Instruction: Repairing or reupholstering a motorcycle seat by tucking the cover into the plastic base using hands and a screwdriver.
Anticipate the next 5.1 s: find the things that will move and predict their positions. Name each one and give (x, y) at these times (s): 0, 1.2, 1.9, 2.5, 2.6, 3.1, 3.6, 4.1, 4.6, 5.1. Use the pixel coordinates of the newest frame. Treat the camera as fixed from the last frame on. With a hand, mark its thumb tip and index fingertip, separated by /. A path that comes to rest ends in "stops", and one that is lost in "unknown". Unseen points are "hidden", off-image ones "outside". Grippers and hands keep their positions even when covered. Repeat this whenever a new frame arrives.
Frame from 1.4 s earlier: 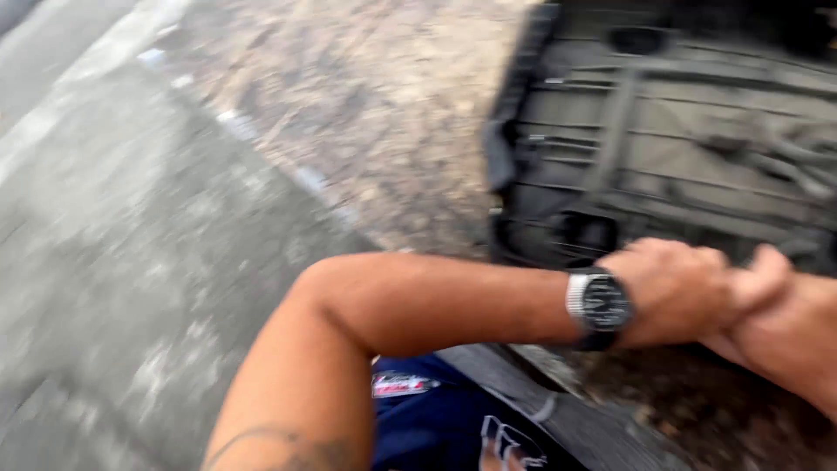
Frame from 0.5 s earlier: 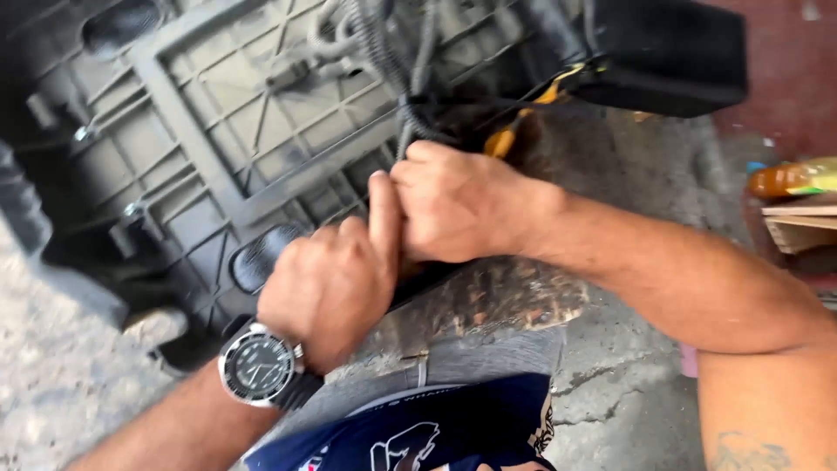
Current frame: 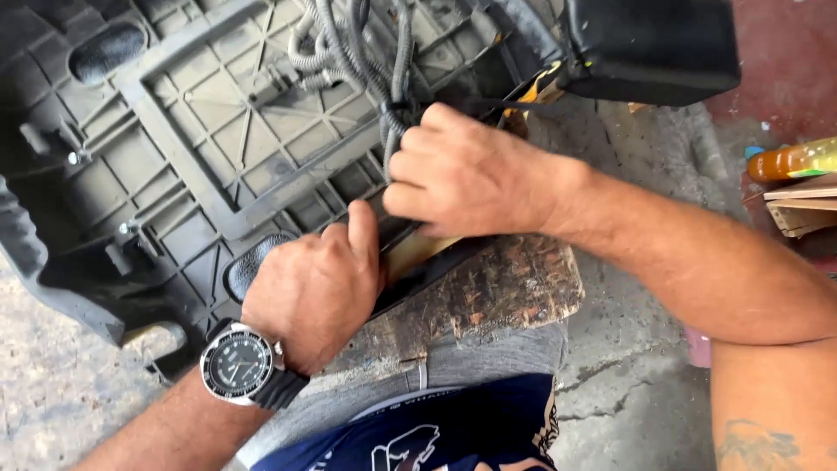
black motorcycle seat with ribbed plastic base: (242, 131) (269, 118) (273, 120) (254, 126) (256, 126) (266, 131) (267, 133) (270, 132) (286, 142) (287, 158)
left hand: (400, 245)/(356, 248) (448, 261)/(407, 254) (414, 250)/(424, 234) (434, 236)/(416, 246) (427, 236)/(415, 246) (426, 222)/(401, 239) (430, 230)/(430, 193) (450, 220)/(428, 212) (452, 213)/(429, 235) (453, 216)/(430, 221)
right hand: (390, 207)/(426, 204) (502, 198)/(493, 178) (480, 215)/(483, 174) (451, 214)/(469, 182) (452, 218)/(463, 179) (457, 172)/(456, 174) (445, 163)/(453, 178) (444, 162)/(454, 180) (456, 213)/(459, 185) (451, 209)/(451, 187)

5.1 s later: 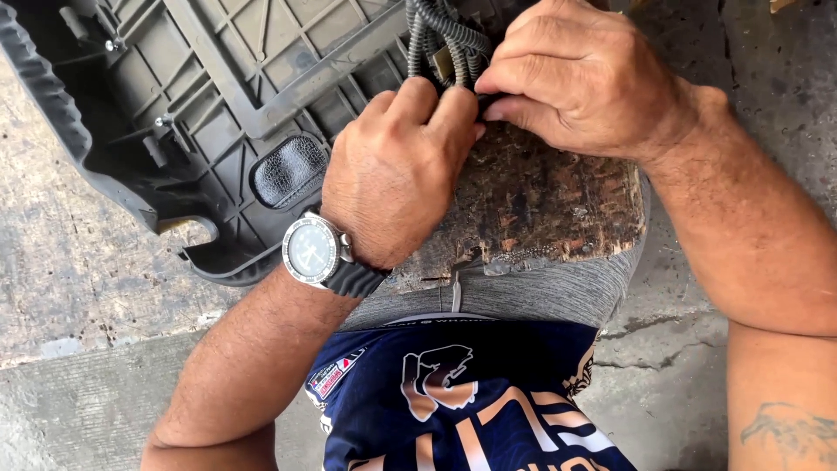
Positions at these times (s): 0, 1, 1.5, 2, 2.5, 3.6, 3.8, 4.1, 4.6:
black motorcycle seat with ribbed plastic base: (281, 33) (277, 107) (320, 109) (319, 111) (315, 113) (257, 46) (245, 60) (255, 59) (264, 61)
left hand: (479, 120)/(450, 123) (468, 89)/(443, 108) (375, 193)/(373, 206) (322, 231)/(310, 245) (373, 228)/(323, 211) (376, 156)/(359, 180) (375, 157)/(361, 180) (380, 159)/(364, 180) (409, 177)/(392, 153)
right hand: (476, 109)/(479, 81) (471, 87)/(480, 85) (467, 87)/(480, 77) (466, 88)/(473, 83) (460, 95)/(472, 91) (459, 100)/(462, 103) (468, 97)/(432, 116) (407, 157)/(434, 127) (403, 150)/(436, 130)

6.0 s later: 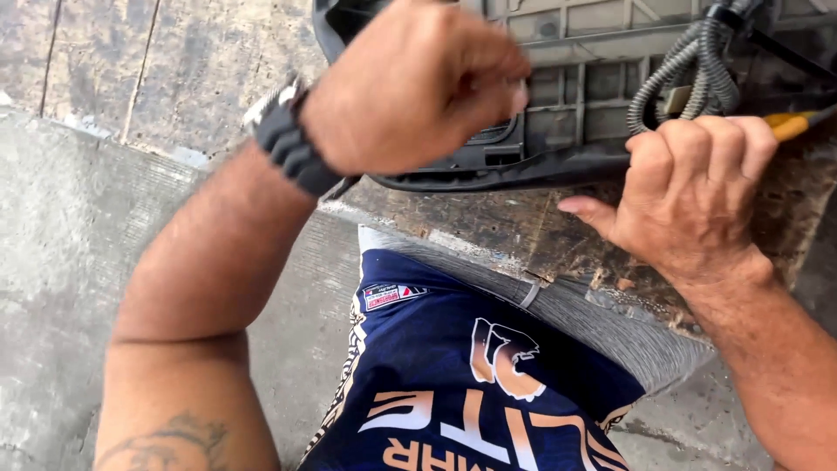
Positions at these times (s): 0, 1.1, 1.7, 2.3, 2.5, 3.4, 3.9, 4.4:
black motorcycle seat with ribbed plastic base: (569, 39) (549, 46) (567, 40) (570, 28) (563, 32) (560, 49) (556, 46) (548, 52)
left hand: (531, 95)/(516, 93) (451, 190)/(429, 191) (455, 174)/(442, 174) (498, 174)/(473, 173) (498, 162)/(463, 168) (519, 182)/(531, 149) (551, 169)/(541, 155) (550, 166)/(532, 162)
right hand: (563, 220)/(647, 153) (568, 200)/(650, 144) (571, 183)/(658, 157) (569, 179)/(658, 164) (566, 174)/(656, 163) (561, 168)/(644, 165) (594, 173)/(623, 147) (577, 161)/(565, 149)

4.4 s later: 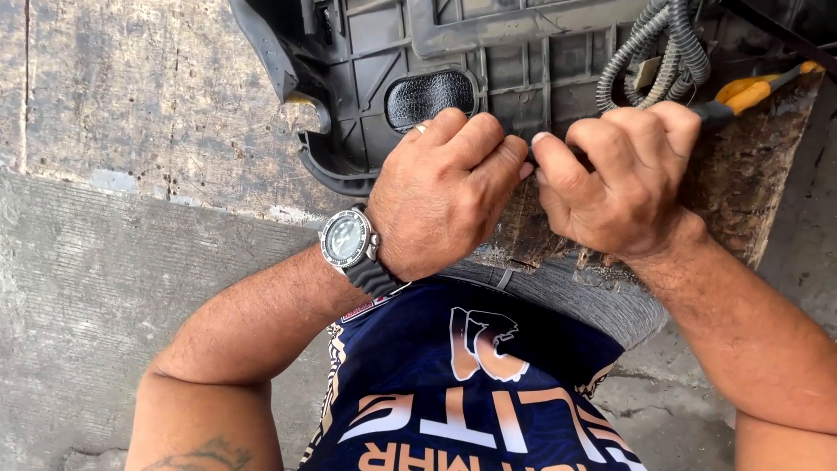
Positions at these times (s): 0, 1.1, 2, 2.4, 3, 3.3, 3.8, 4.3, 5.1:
black motorcycle seat with ribbed plastic base: (517, 33) (512, 44) (511, 39) (507, 36) (514, 38) (507, 40) (493, 42) (479, 34) (462, 42)
left hand: (532, 162)/(511, 158) (433, 187)/(431, 181) (428, 154)/(437, 148) (439, 180)/(452, 150) (489, 167)/(469, 160) (492, 164)/(468, 160) (478, 171)/(452, 159) (433, 170)/(445, 129) (366, 207)/(362, 187)
right hand: (558, 152)/(543, 139) (531, 157)/(559, 146) (532, 154)/(558, 146) (529, 155)/(556, 147) (526, 165)/(551, 144) (530, 139)/(506, 137) (498, 154)/(467, 142) (473, 159)/(470, 152) (453, 159)/(451, 149)

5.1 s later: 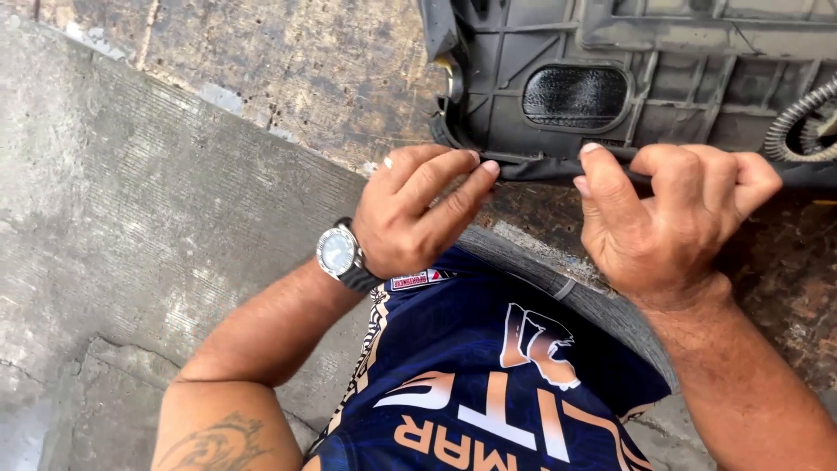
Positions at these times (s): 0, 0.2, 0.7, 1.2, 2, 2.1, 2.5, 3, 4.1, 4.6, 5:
black motorcycle seat with ribbed plastic base: (660, 39) (652, 41) (648, 41) (657, 44) (664, 60) (674, 59) (676, 63) (666, 59) (676, 65) (658, 63) (646, 65)
left hand: (486, 187)/(492, 166) (432, 135)/(444, 100) (441, 134)/(438, 116) (441, 143)/(440, 139) (459, 160)/(444, 152) (455, 165)/(446, 162) (459, 169)/(459, 156) (463, 182)/(455, 186) (497, 176)/(476, 173) (503, 177)/(516, 169) (527, 179)/(529, 153)
right hand: (591, 161)/(590, 150) (590, 166)/(589, 149) (594, 174)/(597, 148) (594, 169)/(595, 149) (591, 167)/(594, 150) (593, 168)/(596, 150) (595, 170)/(596, 153) (592, 180)/(594, 158) (590, 179)/(592, 160) (591, 179)/(594, 169) (585, 184)/(595, 170)

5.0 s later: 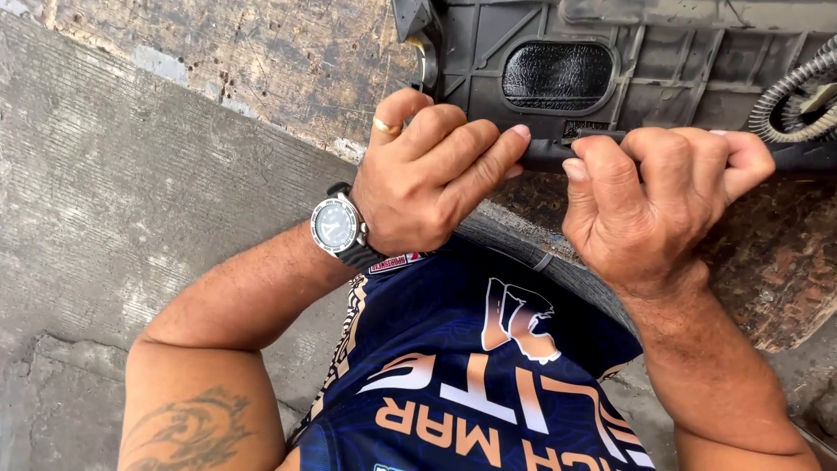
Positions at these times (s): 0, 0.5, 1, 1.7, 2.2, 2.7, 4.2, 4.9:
black motorcycle seat with ribbed plastic base: (647, 33) (645, 43) (651, 60) (639, 51) (627, 54) (631, 28) (573, 10) (656, 51)
left hand: (516, 162)/(519, 132) (530, 160)/(515, 142) (533, 178)/(554, 154) (536, 163)/(549, 150) (541, 149)/(538, 132) (370, 92)/(388, 58) (421, 139)/(413, 121) (509, 166)/(489, 174)
right hand: (579, 165)/(586, 149) (578, 173)/(595, 152) (578, 158)/(599, 152) (573, 184)/(599, 153) (575, 178)/(564, 151) (522, 176)/(560, 157) (528, 176)/(566, 159) (618, 191)/(633, 153)

